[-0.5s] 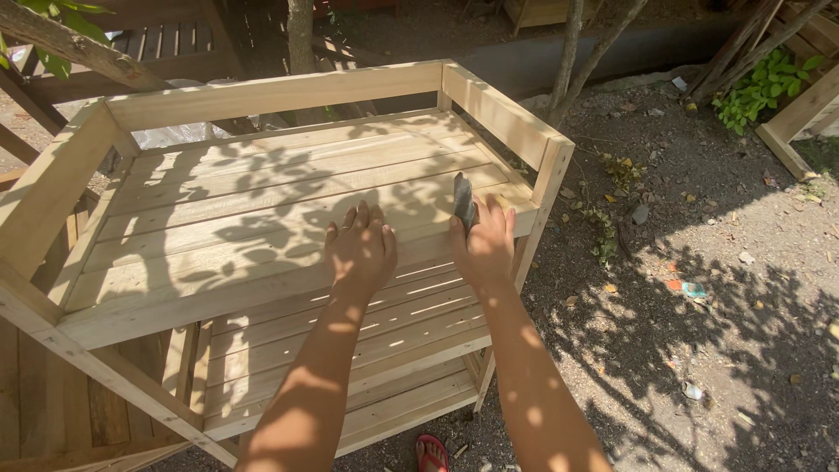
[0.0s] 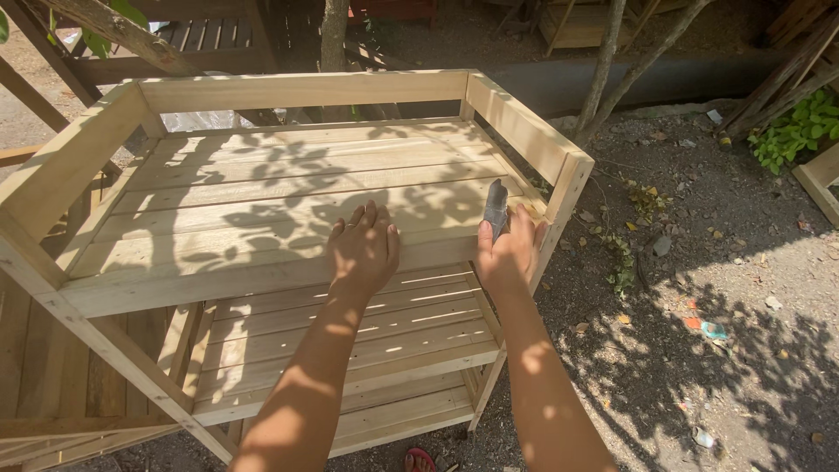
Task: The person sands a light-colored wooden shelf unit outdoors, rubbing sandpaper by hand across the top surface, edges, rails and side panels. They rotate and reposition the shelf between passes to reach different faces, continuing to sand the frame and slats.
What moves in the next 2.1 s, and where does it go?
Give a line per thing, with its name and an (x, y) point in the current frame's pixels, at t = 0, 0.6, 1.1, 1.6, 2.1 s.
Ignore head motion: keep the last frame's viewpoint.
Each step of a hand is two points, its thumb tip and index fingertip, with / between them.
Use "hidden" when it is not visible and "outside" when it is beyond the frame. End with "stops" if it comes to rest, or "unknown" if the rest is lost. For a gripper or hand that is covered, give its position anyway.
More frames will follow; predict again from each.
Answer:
folded piece of sandpaper: (506, 211) (418, 217) (377, 224) (360, 231) (428, 229)
left hand: (391, 226)/(380, 207) (379, 232)/(351, 191) (304, 262)/(267, 224) stops
right hand: (475, 221)/(488, 212) (390, 234)/(402, 200) (371, 259)/(351, 208) (339, 272)/(342, 216) (396, 257)/(405, 209)

